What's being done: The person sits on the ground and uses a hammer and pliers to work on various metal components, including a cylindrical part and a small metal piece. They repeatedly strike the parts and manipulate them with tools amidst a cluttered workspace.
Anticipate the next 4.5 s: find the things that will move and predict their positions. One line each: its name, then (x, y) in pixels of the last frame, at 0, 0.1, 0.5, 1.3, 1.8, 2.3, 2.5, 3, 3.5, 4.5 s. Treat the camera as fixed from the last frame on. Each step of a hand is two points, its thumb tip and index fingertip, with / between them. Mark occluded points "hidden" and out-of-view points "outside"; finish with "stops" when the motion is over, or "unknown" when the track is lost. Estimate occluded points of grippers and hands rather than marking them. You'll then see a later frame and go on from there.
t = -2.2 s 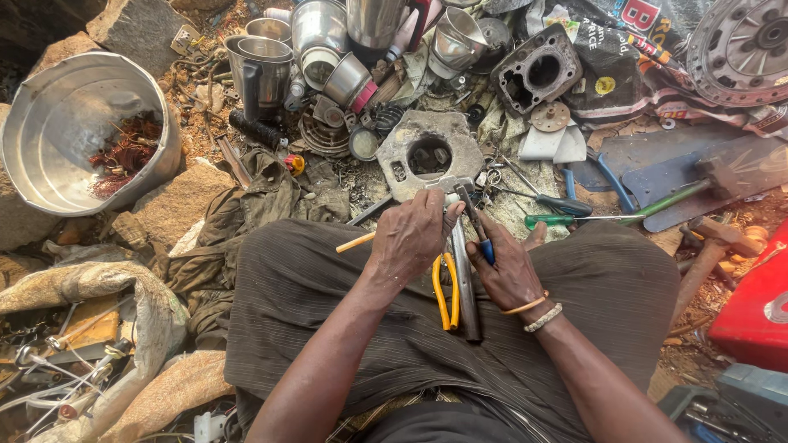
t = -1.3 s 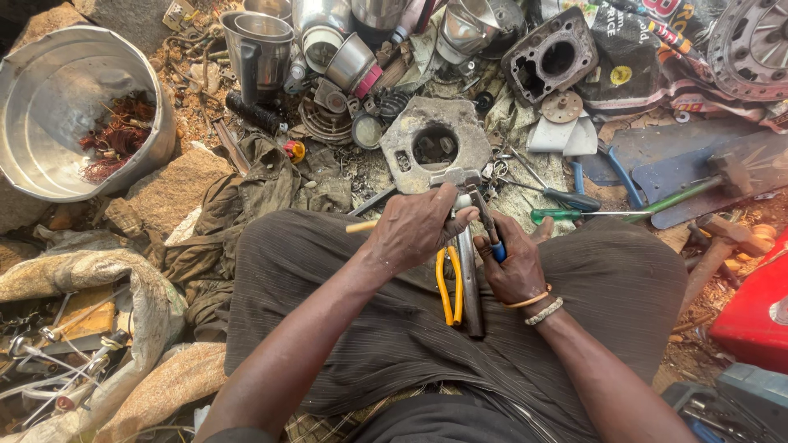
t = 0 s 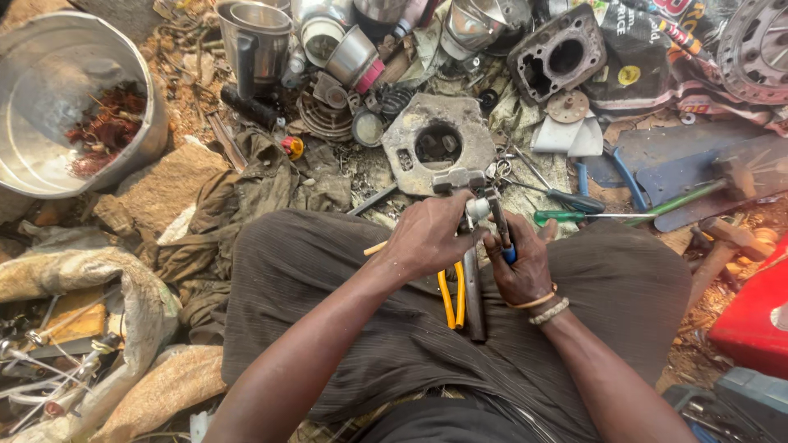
metal fitting with yellow tube: (475, 209) (471, 207) (472, 200) (456, 203) (447, 211) (457, 202) (462, 204) (455, 217) (455, 234) (468, 213)
blue-handled pliers: (502, 231) (497, 230) (497, 228) (488, 229) (480, 230) (486, 227) (488, 229) (485, 240) (497, 228) (500, 241)
left hand: (485, 237)/(469, 211) (476, 229)/(465, 208) (465, 215)/(460, 203) (442, 210)/(441, 185) (449, 225)/(436, 201) (455, 201)/(446, 192) (462, 202)/(456, 192) (463, 239)/(463, 221) (459, 246)/(455, 230) (484, 242)/(480, 232)
right hand: (484, 235)/(489, 210) (483, 235)/(487, 209) (482, 233)/(487, 218) (475, 239)/(484, 203) (471, 244)/(474, 202) (472, 238)/(479, 214) (475, 238)/(480, 221) (476, 244)/(482, 221) (484, 240)/(487, 226) (484, 243)/(485, 236)

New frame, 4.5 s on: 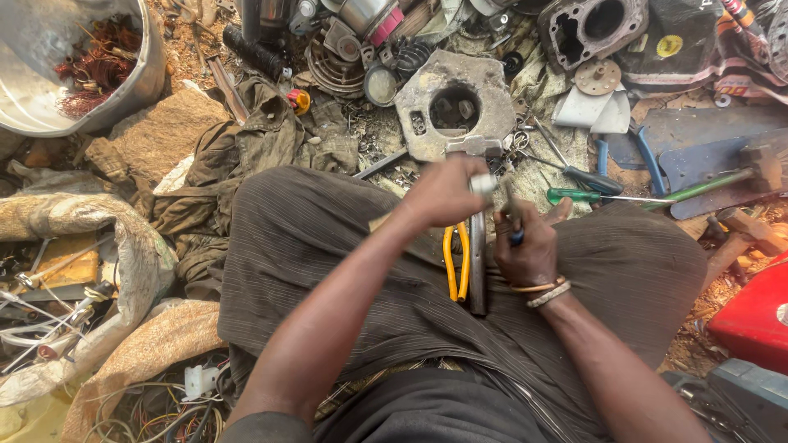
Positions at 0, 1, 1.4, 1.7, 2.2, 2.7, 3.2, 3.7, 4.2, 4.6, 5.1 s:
metal fitting with yellow tube: (480, 185) (468, 202) (473, 197) (478, 191) (468, 163) (455, 158) (460, 158) (452, 113) (439, 114) stops
blue-handled pliers: (512, 215) (499, 216) (505, 212) (507, 207) (602, 150) (594, 165) stops
flat steel chisel: (380, 164) (380, 164) (380, 164) (380, 164) (380, 164) (380, 164) (380, 164) (380, 164) (380, 164) (380, 164) (409, 163)
left hand: (494, 216)/(492, 205) (475, 235)/(483, 215) (490, 224)/(483, 189) (485, 195)/(479, 187) (473, 182)/(473, 153) (459, 183)/(463, 139) (458, 172)/(457, 147) (435, 151)/(421, 134) (341, 239)/(322, 229) (159, 214)/(129, 198) (388, 164)/(390, 160)
right hand: (494, 217)/(496, 210) (491, 221)/(493, 184) (491, 219)/(498, 198) (496, 213)/(502, 207) (581, 172)/(593, 157) (478, 184)/(480, 162) (486, 167)/(491, 154) (478, 194)/(505, 168) (490, 178)/(502, 162) (518, 178)/(527, 166) (470, 177)/(484, 156)

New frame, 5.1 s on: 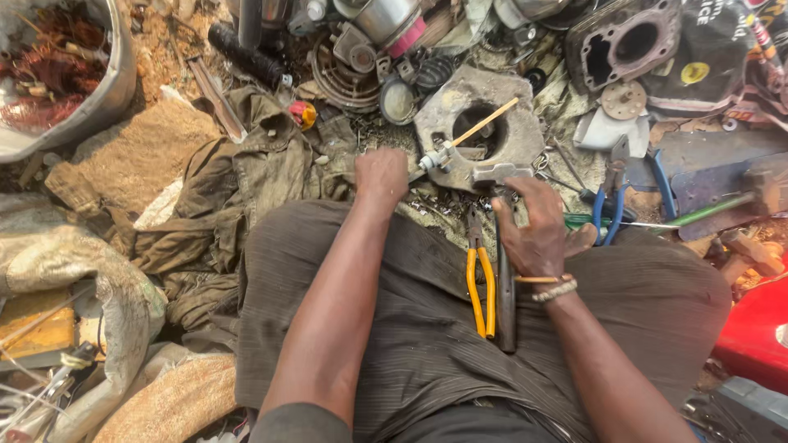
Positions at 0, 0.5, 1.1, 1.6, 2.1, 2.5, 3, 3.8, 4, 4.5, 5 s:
metal fitting with yellow tube: (465, 135) (465, 135) (453, 153) (440, 160) (460, 166) (461, 164) (475, 165) (510, 118) stops
steel-handled hammer: (505, 252) (505, 252) (505, 252) (505, 252) (505, 252) (505, 252) (505, 252) (508, 243) (509, 240) (561, 220) (558, 162)
flat steel chisel: (414, 176) (415, 162) (378, 83) (392, 93) (437, 110) (426, 106) (432, 107) (473, 120) (476, 125) (485, 132) (494, 140)
left hand: (392, 176)/(393, 171) (396, 164)/(397, 160) (372, 71)/(377, 68) (389, 68)/(398, 72) (448, 92)/(441, 85) (435, 84)/(428, 75) (444, 88)/(434, 73) (508, 139)/(466, 124) (512, 143)/(473, 128) (498, 148)/(491, 123) (499, 163)/(504, 141)
right hand: (490, 201)/(506, 179) (441, 200)/(436, 194) (465, 159)/(453, 135) (459, 166)/(456, 156) (483, 166)/(472, 160) (480, 164)/(472, 157) (494, 157)/(476, 158) (506, 246)/(525, 221) (495, 248)/(520, 224) (555, 238)/(551, 231) (555, 203)/(579, 168)

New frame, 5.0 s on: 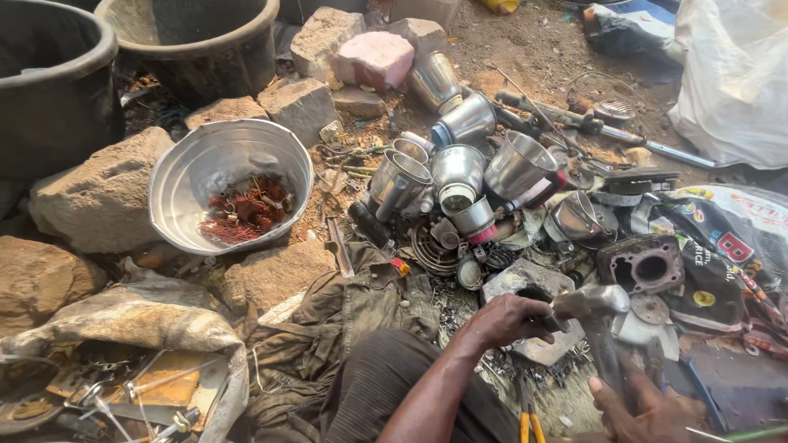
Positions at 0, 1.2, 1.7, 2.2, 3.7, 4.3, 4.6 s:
steel-handled hammer: (603, 351) (647, 376) (626, 391) (652, 377) outside (731, 361) (634, 437)
flat steel chisel: (549, 320) (559, 334) (557, 341) (554, 338) (547, 320) (532, 313) (476, 273)
left hand: (553, 340)/(556, 323) (560, 348)/(561, 331) (560, 348)/(561, 337) (537, 346)/(550, 335) (535, 338)/(547, 319) (528, 331)/(536, 310) (485, 293)/(475, 283)
right hand: (604, 391)/(622, 363) (643, 400)/(649, 395) (631, 411)/(650, 411) (627, 412)/(642, 424) (741, 425)/(758, 431) (716, 401)/(729, 414) (618, 432)/(624, 440)

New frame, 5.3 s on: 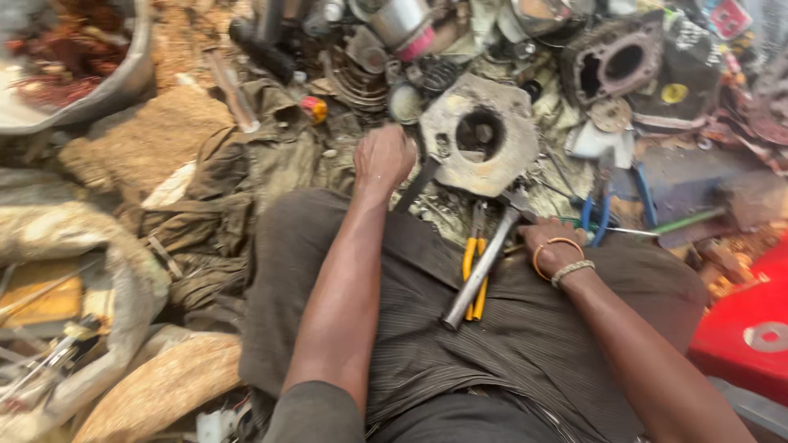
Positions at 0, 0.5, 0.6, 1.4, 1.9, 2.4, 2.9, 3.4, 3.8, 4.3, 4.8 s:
metal fitting with yellow tube: (525, 192) (538, 228) (576, 206) (22, 362) stops
small steel mixer jar with pink base: (401, 25) (401, 25) (401, 25) (401, 25) (401, 25) (401, 25) (401, 25) (401, 25) (409, 19) (454, 35) (364, 77)
left hand: (403, 149)/(398, 148) (400, 146)/(393, 139) (404, 138)/(396, 132) (475, 135)/(447, 71) (375, 122)/(340, 81) (297, 116)/(315, 106) (326, 120)/(344, 121) (378, 105)/(368, 100) (396, 56)/(370, 11) (439, 83)/(441, 83) (330, 79)/(337, 79)
right hand: (528, 240)/(518, 233) (562, 229)/(550, 222) (580, 218)/(570, 209) (511, 168)/(514, 143) (486, 196)/(479, 182) outside (561, 233)/(545, 228) (541, 219)/(524, 217) (544, 218)/(529, 216) (541, 216)/(527, 214) (539, 211)/(526, 208)

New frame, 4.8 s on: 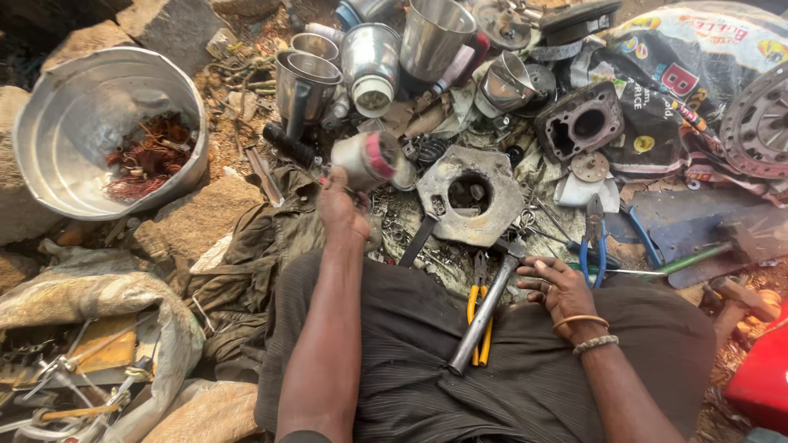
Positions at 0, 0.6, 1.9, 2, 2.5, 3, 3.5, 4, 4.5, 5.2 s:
yellow-handled pliers: (479, 311) (479, 311) (479, 311) (479, 311) (479, 311) (479, 311) (479, 311) (480, 310) (487, 315) (523, 316)
small steel mixer jar with pink base: (366, 160) (538, 269) (531, 262) (532, 262) (541, 249) (529, 253) (456, 244) (433, 208) (424, 205) (419, 206)
small dark scrap piece: hidden hidden hidden (317, 146) (202, 220) hidden hidden hidden hidden hidden
left hand: (341, 163)/(347, 163) (415, 177)/(415, 176) (332, 159)/(331, 151) (327, 154)/(331, 153) (201, 232)/(191, 223) (191, 255)/(165, 250) (422, 208)/(450, 211) (396, 190)/(416, 185) (386, 188)/(416, 177) (374, 182)/(407, 175)
right hand: (541, 263)/(529, 261) (555, 271)/(542, 255) (550, 245)/(544, 244) (548, 243)/(542, 242) (541, 223)/(532, 220) (542, 223)/(527, 217) (535, 225)/(536, 194) (465, 332)/(469, 308) (477, 301)/(497, 274) (513, 317)/(506, 293)

